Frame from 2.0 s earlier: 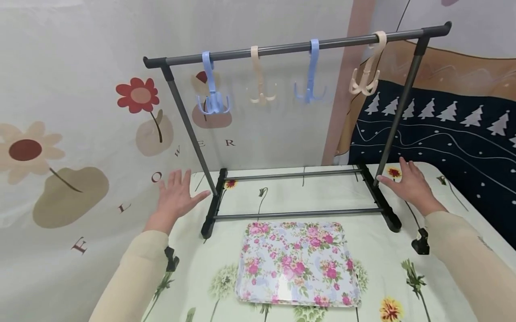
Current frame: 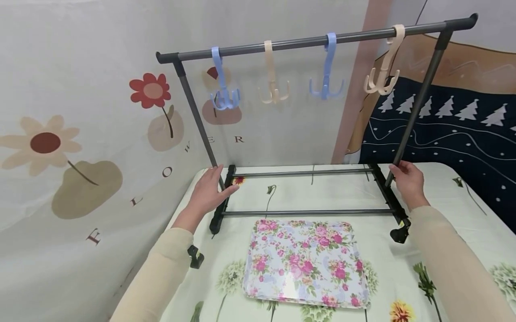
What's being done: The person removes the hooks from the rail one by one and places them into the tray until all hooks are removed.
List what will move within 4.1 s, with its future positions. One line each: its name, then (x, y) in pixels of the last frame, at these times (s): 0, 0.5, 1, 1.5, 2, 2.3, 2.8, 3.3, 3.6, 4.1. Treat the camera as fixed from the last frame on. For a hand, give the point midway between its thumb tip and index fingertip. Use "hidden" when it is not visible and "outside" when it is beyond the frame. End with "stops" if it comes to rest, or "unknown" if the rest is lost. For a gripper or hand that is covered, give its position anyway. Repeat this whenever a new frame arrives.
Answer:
blue plastic multi-prong hook: (223, 83) (223, 83) (223, 83) (223, 83) (223, 83) (223, 83) (231, 82) stops

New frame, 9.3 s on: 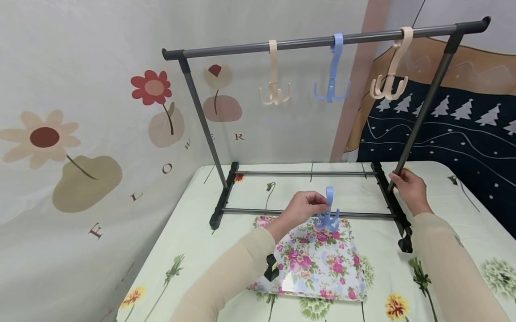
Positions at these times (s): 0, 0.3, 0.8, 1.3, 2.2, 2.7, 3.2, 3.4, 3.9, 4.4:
blue plastic multi-prong hook: (328, 211) (328, 218) (329, 224) stops
left hand: (322, 208) (323, 214) (323, 221) (318, 221) (283, 163) (263, 127) (253, 94) (254, 84) (264, 66) (269, 59)

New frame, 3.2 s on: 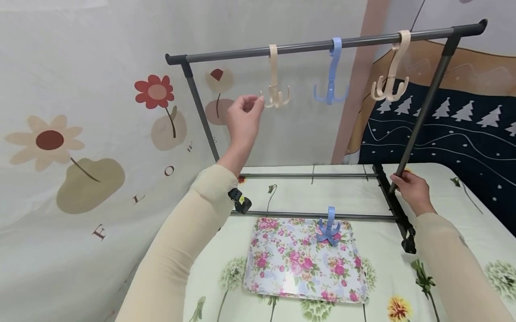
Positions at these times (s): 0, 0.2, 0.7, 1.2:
left hand: (253, 97) (254, 87) (264, 70) (269, 63)

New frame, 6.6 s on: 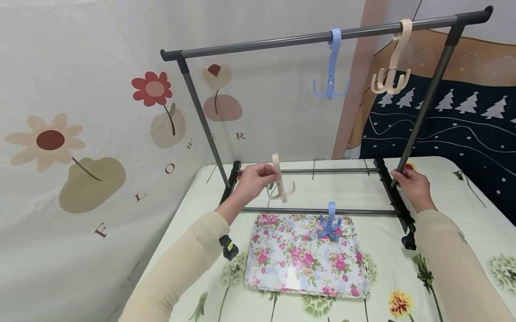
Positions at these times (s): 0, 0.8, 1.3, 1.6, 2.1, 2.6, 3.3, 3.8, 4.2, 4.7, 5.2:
beige plastic multi-prong hook: (279, 180) (285, 207) (286, 213) (287, 216) (286, 221) stops
left hand: (272, 176) (278, 204) (280, 210) (281, 212) (281, 216) (269, 202) (235, 167) (210, 158) (204, 151) (207, 146) (208, 146)
right hand: (388, 170) (389, 171) (388, 172) (388, 172) (388, 173) (387, 173) (387, 173) (387, 174) (389, 172) (413, 146) (420, 99)

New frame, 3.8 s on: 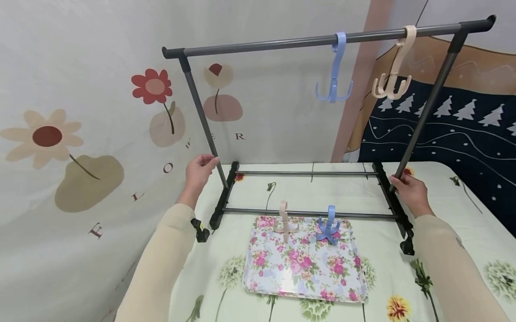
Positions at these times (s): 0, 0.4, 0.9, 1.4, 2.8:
left hand: (209, 158) (203, 151) (206, 146) stops
right hand: (386, 178) (388, 176) (413, 150) (422, 104) (392, 57)

